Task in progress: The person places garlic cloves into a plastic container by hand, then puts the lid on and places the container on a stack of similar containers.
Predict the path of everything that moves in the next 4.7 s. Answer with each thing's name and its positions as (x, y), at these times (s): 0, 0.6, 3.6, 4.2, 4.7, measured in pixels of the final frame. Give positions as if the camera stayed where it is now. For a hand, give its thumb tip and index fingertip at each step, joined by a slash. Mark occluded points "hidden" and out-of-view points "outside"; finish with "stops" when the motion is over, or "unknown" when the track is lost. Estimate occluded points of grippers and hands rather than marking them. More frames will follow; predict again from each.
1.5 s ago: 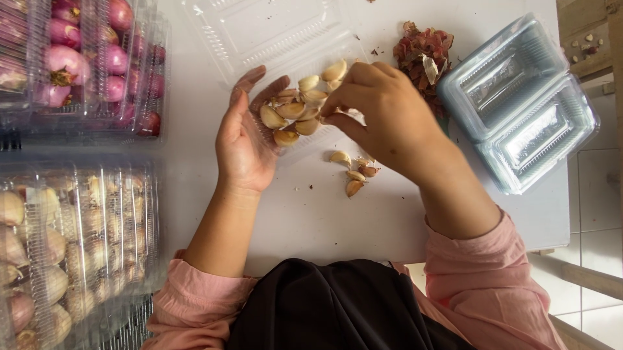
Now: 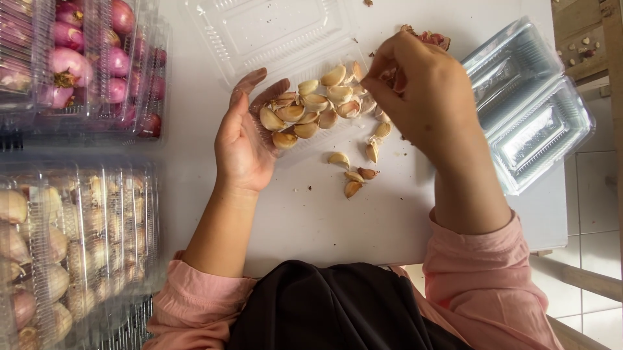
clear plastic clamshell container: (292, 72) (294, 73) outside outside outside
left hand: (245, 92)/(262, 74) (248, 92)/(266, 75) outside outside outside
right hand: (369, 82)/(381, 67) (354, 80)/(359, 72) outside outside outside

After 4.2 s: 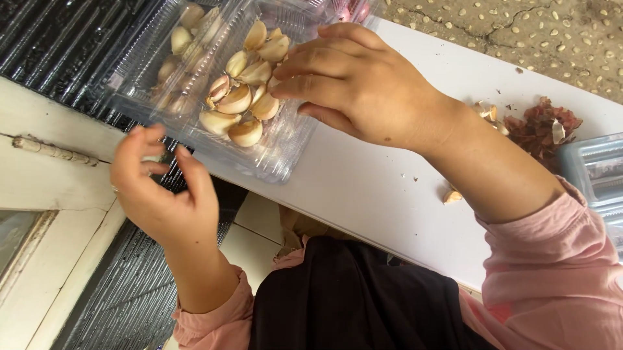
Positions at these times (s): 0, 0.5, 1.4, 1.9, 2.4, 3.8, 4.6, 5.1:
clear plastic clamshell container: (602, 190) (602, 190) (602, 190) (602, 190) (602, 190) (602, 190) outside outside
left hand: (178, 150)/(144, 133) (143, 119)/(102, 95) (216, 172)/(210, 145) (230, 175)/(224, 144) (377, 236)/(398, 218) (474, 135)/(486, 131) (476, 139)/(487, 134) (553, 182)/(596, 167)
right hand: (297, 109)/(275, 90) (274, 115)/(265, 101) (301, 74)/(270, 81) (305, 77)/(278, 75) (396, 124)/(382, 118) (586, 164)/outside (599, 170)/(614, 146) (612, 165)/outside

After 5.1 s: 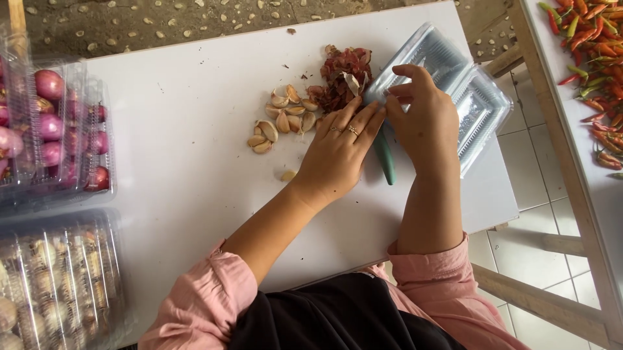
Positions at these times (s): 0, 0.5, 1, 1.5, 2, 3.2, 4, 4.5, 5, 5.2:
clear plastic clamshell container: (454, 95) (492, 88) (246, 95) (183, 99) (172, 99) (183, 92) (188, 93) stops
garlic clove: hidden hidden hidden hidden hidden (312, 166) (227, 147) (225, 136) (221, 162) (223, 159)
left hand: (363, 142)/(383, 111) (368, 132)/(383, 106) (142, 116)/(207, 88) (147, 153)/(131, 100) (156, 143)/(131, 107) (168, 135)/(142, 105) (178, 138)/(167, 111) stops
right hand: (395, 99)/(395, 75) (437, 81)/(444, 51) (320, 127)/(314, 138) (292, 111)/(287, 80) (266, 165)/(268, 148) (309, 177)/(310, 142) (227, 151)/(221, 137) (227, 145)/(218, 129) (225, 156)/(230, 149) (231, 160)/(230, 147)

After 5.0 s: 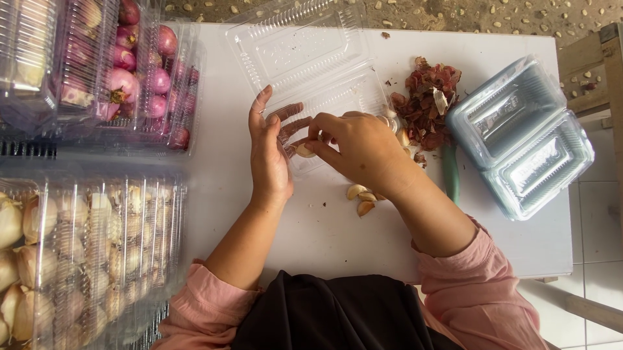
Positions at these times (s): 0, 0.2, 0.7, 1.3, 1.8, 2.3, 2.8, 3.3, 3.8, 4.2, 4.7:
clear plastic clamshell container: (313, 80) (310, 78) (299, 75) (282, 67) (282, 63) (304, 74) (307, 77) (316, 83) (317, 82) (306, 75) (297, 70)
garlic clove: (305, 150) (305, 147) (302, 146) (291, 138) (290, 137) (303, 146) (306, 150) (308, 152) (309, 154) (304, 149) (301, 146)
garlic clove: hidden hidden hidden hidden hidden (330, 129) (323, 129) (308, 132) (307, 141) (302, 135) (297, 130)
left hand: (273, 116)/(265, 89) (271, 114)/(263, 88) (264, 113)/(257, 90) (246, 109)/(237, 87) (245, 110)/(234, 88) (264, 113)/(258, 90) (270, 115)/(265, 93) (275, 117)/(272, 96) (276, 117)/(272, 96) (270, 114)/(263, 91) (254, 112)/(249, 91)
right hand: (311, 145)/(315, 139) (314, 150)/(314, 137) (351, 120)/(350, 115) (370, 144)/(376, 132) (360, 168)/(358, 157) (330, 138)/(320, 126) (318, 141)/(316, 125) (310, 140)/(305, 134) (310, 139)/(305, 136) (346, 106)/(332, 101) (375, 127)/(386, 115)

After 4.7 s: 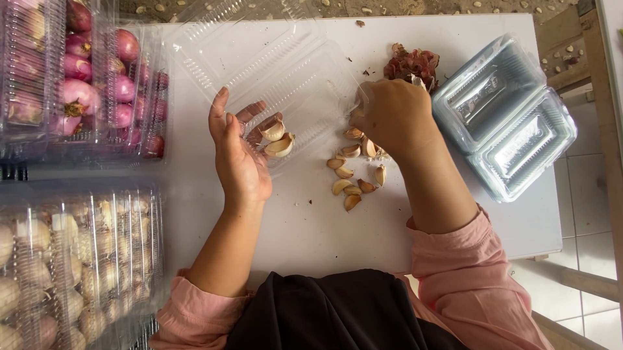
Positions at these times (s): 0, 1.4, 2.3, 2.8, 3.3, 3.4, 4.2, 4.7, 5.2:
clear plastic clamshell container: (268, 68) (292, 79) (300, 85) (297, 86) (302, 87) (302, 87) (275, 72) (278, 81) (284, 80)
garlic clove: (279, 146) (294, 155) (296, 157) (295, 157) (297, 158) (297, 159) (285, 147) stops
garlic clove: (274, 130) (291, 141) (294, 143) (293, 143) (295, 143) (294, 144) (279, 133) stops
garlic clove: hidden (291, 125) (284, 130) (284, 128) (285, 130) (285, 130) (269, 119) (274, 117) (275, 118)
garlic clove: hidden hidden hidden hidden hidden hidden (370, 148) (370, 151) (317, 134)
left hand: (226, 115)/(220, 94) (251, 120)/(249, 98) (257, 122)/(256, 99) (255, 121)/(252, 98) (259, 119)/(258, 97) (259, 119)/(258, 98) (236, 117)/(227, 96) (261, 126)/(236, 94) (260, 127)/(244, 91)
right hand: (356, 120)/(366, 107) (296, 136)/(291, 128) (298, 125)/(291, 126) (302, 142)/(297, 133) (306, 146)/(291, 133) (304, 146)/(290, 133) (370, 157)/(371, 136) (370, 167)/(372, 145) (323, 140)/(320, 129)

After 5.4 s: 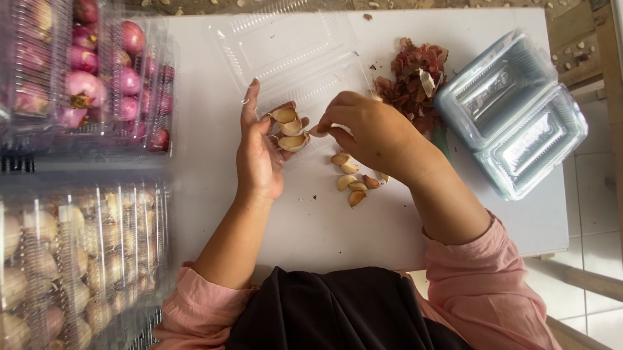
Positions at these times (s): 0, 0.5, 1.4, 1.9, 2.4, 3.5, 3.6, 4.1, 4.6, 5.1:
clear plastic clamshell container: (292, 78) (280, 69) (281, 73) (313, 88) (315, 88) (261, 61) (260, 60) (298, 82) (318, 89) (256, 56)
garlic clove: (292, 142) (287, 137) (288, 138) (304, 150) (305, 151) (276, 131) (276, 130) (298, 145) (307, 152) (274, 128)
garlic clove: (291, 127) (282, 121) (284, 122) (303, 134) (306, 135) (269, 115) (268, 115) (297, 130) (308, 137) (267, 113)
garlic clove: (283, 115) (274, 109) (275, 110) (299, 121) (303, 122) (258, 104) (257, 103) (290, 116) (304, 123) (255, 101)
garlic clove: (318, 131) (314, 118) (316, 120) (333, 142) (336, 144) (302, 107) (301, 107) (326, 133) (337, 144) (298, 104)
garlic clove: (354, 146) (354, 146) (351, 152) (333, 125) (328, 132) (289, 98) (289, 97) (319, 122) (330, 132) (286, 95)
garlic clove: (358, 128) (358, 128) (358, 128) hidden hidden (355, 127) (356, 126) (337, 120) (327, 117) (275, 84)
left hand: (266, 118)/(252, 84) (258, 114)/(239, 80) (259, 114)/(242, 80) (282, 121)/(278, 82) (284, 123)/(282, 83) (240, 114)/(213, 85) (239, 113)/(213, 84) (276, 117)/(263, 80) (287, 123)/(278, 87) (239, 111)/(212, 84)
right hand: (329, 132)/(325, 129) (364, 114)/(355, 112) (361, 155)/(354, 145) (341, 126)/(335, 117) (339, 131)/(331, 125) (363, 135)/(355, 118) (364, 133)/(357, 117) (339, 129)/(333, 116) (337, 120)/(338, 110) (392, 96)/(388, 92)

